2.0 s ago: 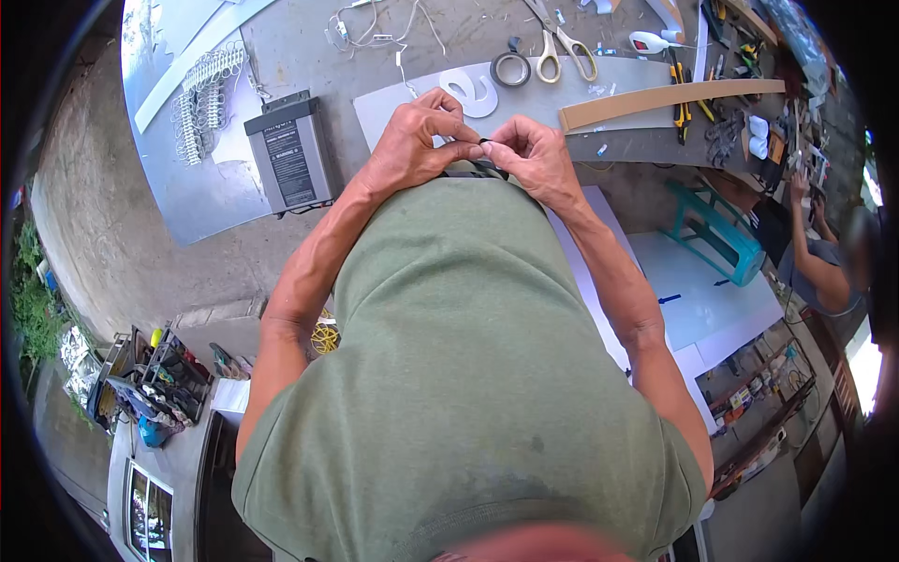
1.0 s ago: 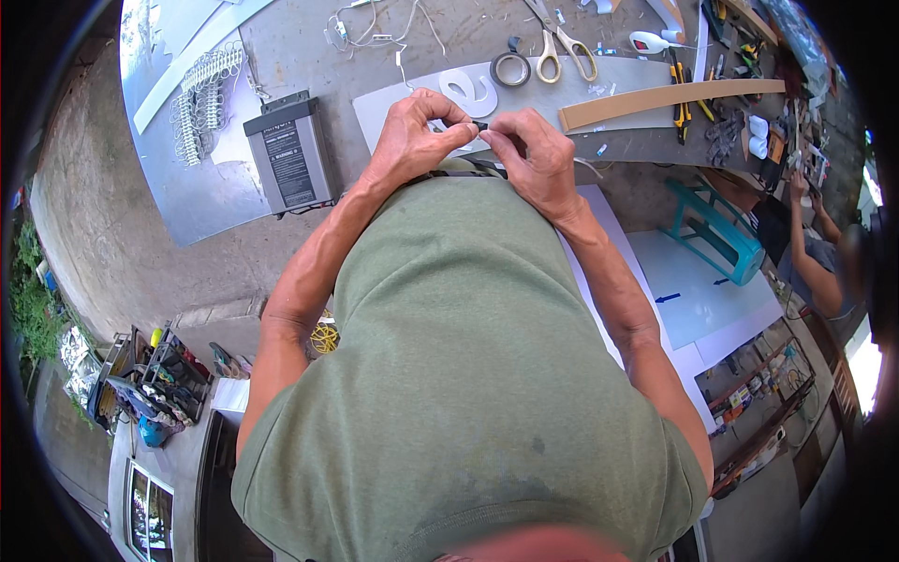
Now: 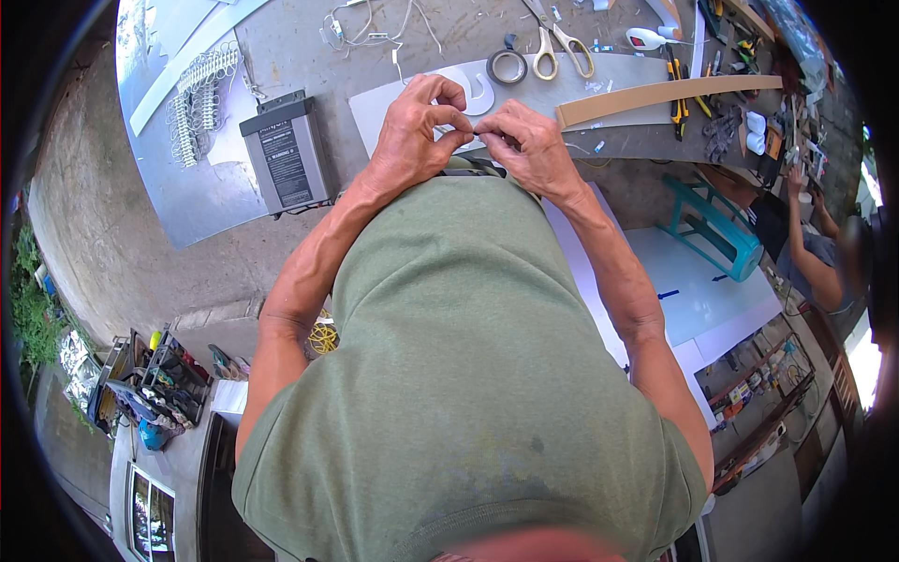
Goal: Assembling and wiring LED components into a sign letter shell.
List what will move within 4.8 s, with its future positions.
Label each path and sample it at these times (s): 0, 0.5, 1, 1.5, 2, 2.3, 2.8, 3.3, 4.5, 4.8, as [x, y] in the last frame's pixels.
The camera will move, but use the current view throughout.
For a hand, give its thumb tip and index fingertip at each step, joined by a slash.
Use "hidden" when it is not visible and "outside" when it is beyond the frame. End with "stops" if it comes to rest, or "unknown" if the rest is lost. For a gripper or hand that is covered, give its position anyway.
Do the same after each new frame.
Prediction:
black electrical tape roll: [507, 67] [507, 67] [507, 67] [507, 67] [507, 67] [507, 67] [507, 67] [507, 67] [508, 70] [509, 47]
white LED module wire string: [473, 133] [478, 138] [488, 134] [477, 131] [478, 131] [478, 133] [491, 139] [484, 124] [461, 75] [466, 68]
left hand: [468, 139]/[470, 126] [467, 138]/[471, 130] [478, 138]/[479, 126] [461, 126]/[468, 130] [466, 126]/[471, 131] [472, 131]/[474, 136] [478, 141]/[479, 132] [476, 128]/[470, 121] [452, 75]/[454, 59] [444, 53]/[448, 34]
right hand: [488, 137]/[482, 128] [484, 142]/[485, 137] [492, 132]/[495, 126] [490, 134]/[479, 120] [488, 134]/[482, 124] [489, 137]/[481, 127] [488, 134]/[489, 135] [483, 127]/[487, 131] [497, 64]/[519, 62] [504, 62]/[514, 66]

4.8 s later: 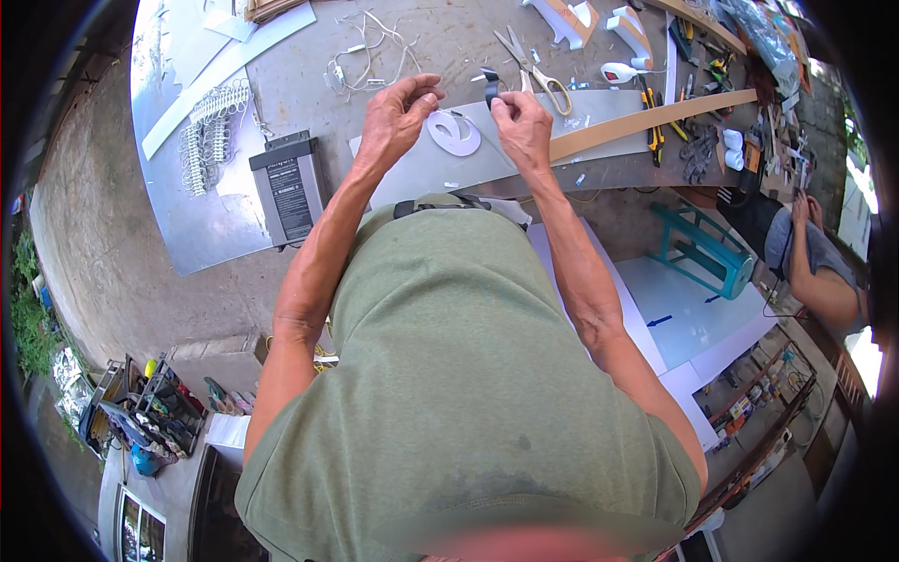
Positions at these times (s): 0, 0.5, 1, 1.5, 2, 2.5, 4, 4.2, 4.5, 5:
black electrical tape roll: [492, 90] [474, 126] [454, 134] [447, 132] [453, 130] [450, 139] [438, 201] [437, 201] [427, 197] [395, 178]
cream-handled scissors: [531, 73] [531, 73] [531, 73] [531, 73] [531, 73] [531, 73] [531, 73] [531, 73] [526, 72] [541, 103]
left hand: [433, 98]/[436, 80] [451, 105]/[474, 99] [474, 154]/[471, 119] [467, 155]/[465, 114] [467, 146]/[468, 111] [456, 152]/[461, 132] [462, 197]/[483, 145] [463, 197]/[484, 145] [444, 190]/[472, 129] [403, 175]/[439, 76]
right hand: [488, 104]/[497, 107] [504, 130]/[488, 124] [486, 119]/[483, 105] [476, 129]/[473, 119] [487, 125]/[490, 120] [484, 152]/[490, 148] [484, 111]/[482, 138] [489, 106]/[488, 132] [527, 106]/[547, 91] [538, 138]/[533, 124]

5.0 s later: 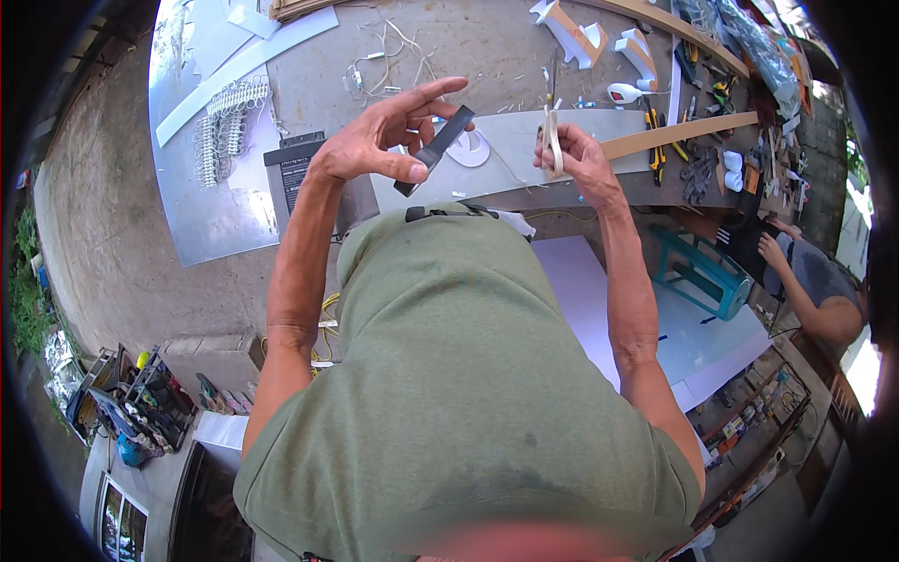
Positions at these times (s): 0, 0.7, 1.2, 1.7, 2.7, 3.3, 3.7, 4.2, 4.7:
black electrical tape roll: [410, 180] [448, 192] [426, 174] [418, 179] [432, 190] [481, 123] [503, 110] stops
cream-handled scissors: [551, 119] [537, 112] [627, 101] [540, 207] [512, 191] [556, 119] [543, 103] [550, 107] [550, 107]
white LED module wire string: [477, 117] [477, 117] [477, 117] [477, 117] [477, 117] [477, 117] [477, 117] [477, 117] [444, 118]
small black tape piece: hidden hidden hidden hidden hidden [488, 68] [505, 65] [483, 92] [501, 112]
left hand: [419, 177]/[458, 87] [458, 188]/[491, 103] [441, 171]/[464, 88] [435, 184]/[474, 74] [447, 203]/[488, 93] [499, 131]/[489, 50] [534, 110]/[500, 59] [477, 91]/[475, 79] [433, 111]/[433, 96]
right hand: [546, 153]/[542, 140] [497, 154]/[506, 131] [599, 118]/[611, 115] [549, 247]/[540, 221] [521, 234]/[523, 217] [551, 141]/[573, 131] [551, 130]/[563, 115] [486, 108]/[491, 98] [507, 117]/[507, 114]

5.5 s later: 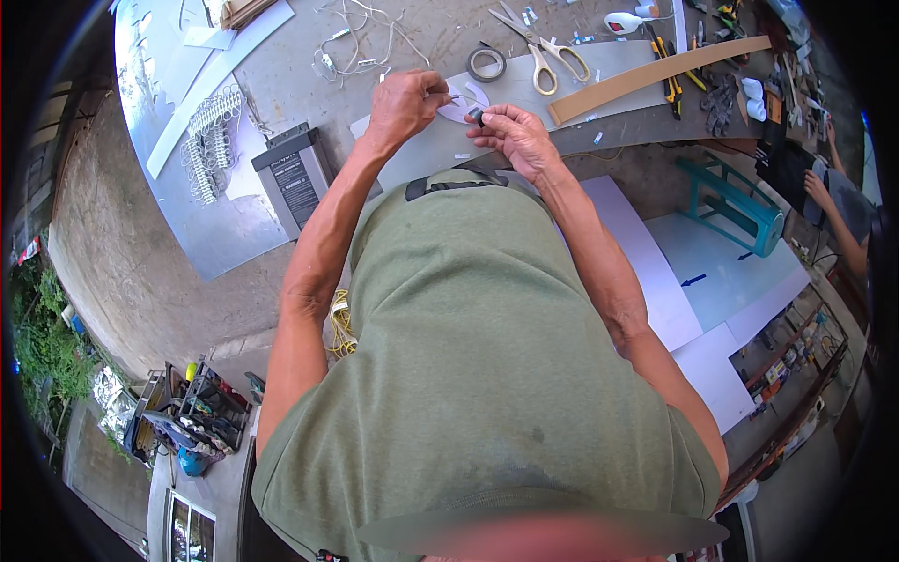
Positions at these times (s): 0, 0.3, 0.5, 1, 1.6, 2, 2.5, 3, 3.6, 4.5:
white LED module wire string: [455, 98] [454, 109] [454, 121] [460, 135] [459, 138] [461, 137] [460, 126] [458, 119] [453, 112] [452, 119]
small black tape piece: [476, 115] [470, 116] [464, 121] [466, 133] [464, 137] [464, 134] [462, 125] [459, 119] [445, 125] [448, 128]
left hand: [442, 97]/[442, 91] [445, 104]/[443, 108] [448, 117]/[447, 120] [457, 139]/[453, 138] [457, 142]/[452, 140] [457, 142]/[451, 139] [456, 131]/[455, 132] [451, 124]/[452, 125] [436, 126]/[439, 117] [441, 129]/[447, 118]
right hand: [486, 116]/[480, 113] [482, 116]/[475, 114] [478, 122]/[472, 121] [476, 137]/[473, 137] [471, 138]/[466, 135] [470, 135]/[465, 133] [471, 127]/[466, 123] [469, 124]/[462, 116] [463, 120]/[454, 101] [460, 127]/[453, 116]

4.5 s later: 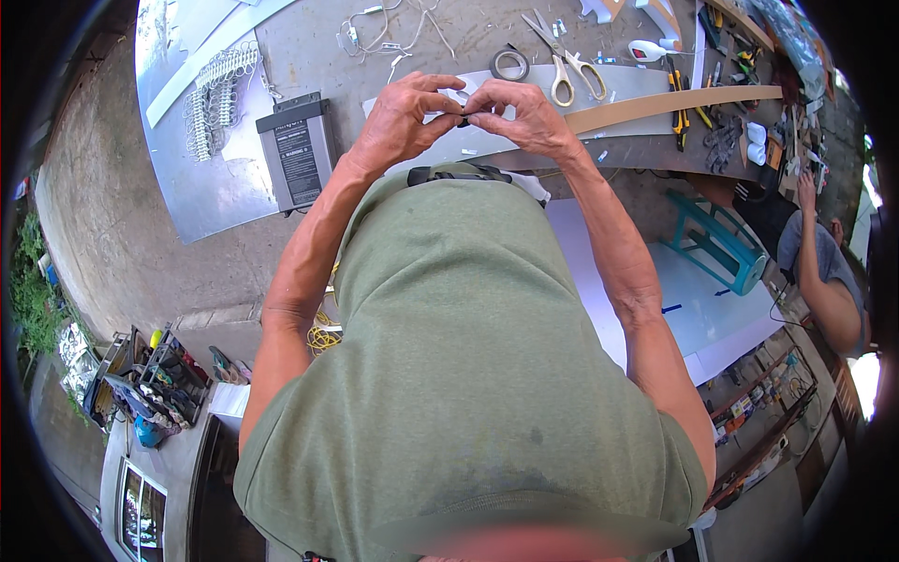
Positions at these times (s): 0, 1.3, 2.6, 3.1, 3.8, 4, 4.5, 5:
white LED module wire string: [465, 114] [472, 109] [478, 119] [483, 116] [489, 115] [490, 114] [482, 115] [478, 118]
small black tape piece: [462, 121] [473, 113] hidden [481, 130] [495, 117] [496, 106] [486, 98] [478, 118]
left hand: [455, 121]/[463, 111] [466, 114]/[471, 105] [475, 129]/[478, 123] [470, 127]/[473, 123] [486, 128]/[484, 106] [484, 121]/[481, 107] [472, 116]/[472, 114] [472, 121]/[469, 111]
right hand: [473, 122]/[469, 110] [487, 102]/[479, 113] [483, 128]/[488, 122] [497, 123]/[491, 104] [493, 125]/[495, 113] [496, 124]/[498, 107] [488, 121]/[497, 108] [489, 122]/[489, 110]

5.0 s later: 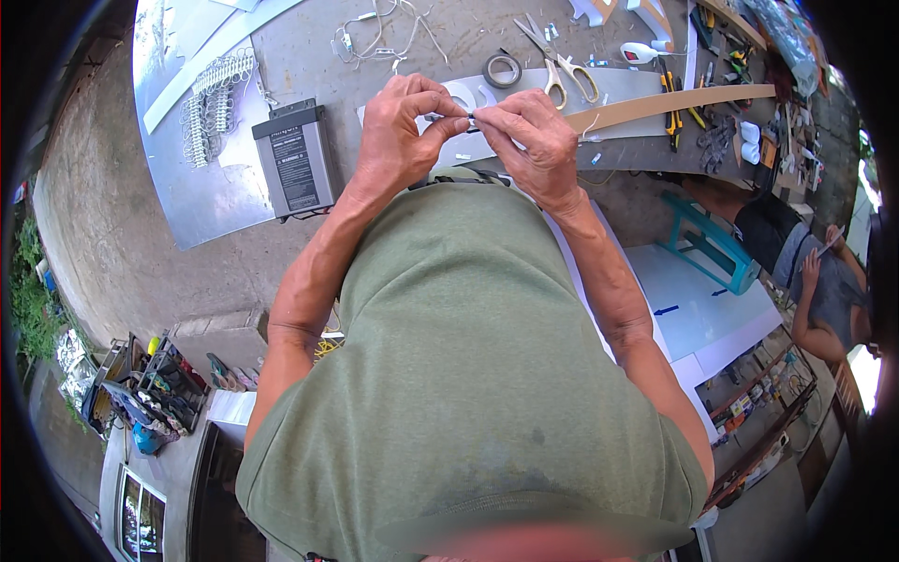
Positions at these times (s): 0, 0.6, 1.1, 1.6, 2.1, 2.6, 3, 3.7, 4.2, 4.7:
white LED module wire string: [472, 122] [479, 124] [475, 137] [470, 129] [464, 132] [472, 134] [482, 146] [478, 141] stops
small black tape piece: [472, 122] [479, 122] [474, 144] [473, 140] [474, 140] [473, 134] [486, 138] [479, 130] stops
left hand: [466, 126]/[462, 115] [470, 128]/[474, 115] [462, 138]/[465, 136] [458, 129]/[465, 129] [455, 131]/[462, 132] [461, 141]/[469, 128] [477, 152]/[477, 140] [473, 138]/[473, 139] [475, 151]/[471, 142] [476, 146]/[473, 131]
right hand: [482, 126]/[482, 115] [487, 128]/[492, 122] [486, 147]/[481, 134] [487, 146]/[478, 120] [487, 138]/[474, 124] [483, 138]/[481, 127] [490, 147]/[494, 142] [487, 148]/[491, 136] [495, 147]/[488, 133] [488, 144]/[492, 138]

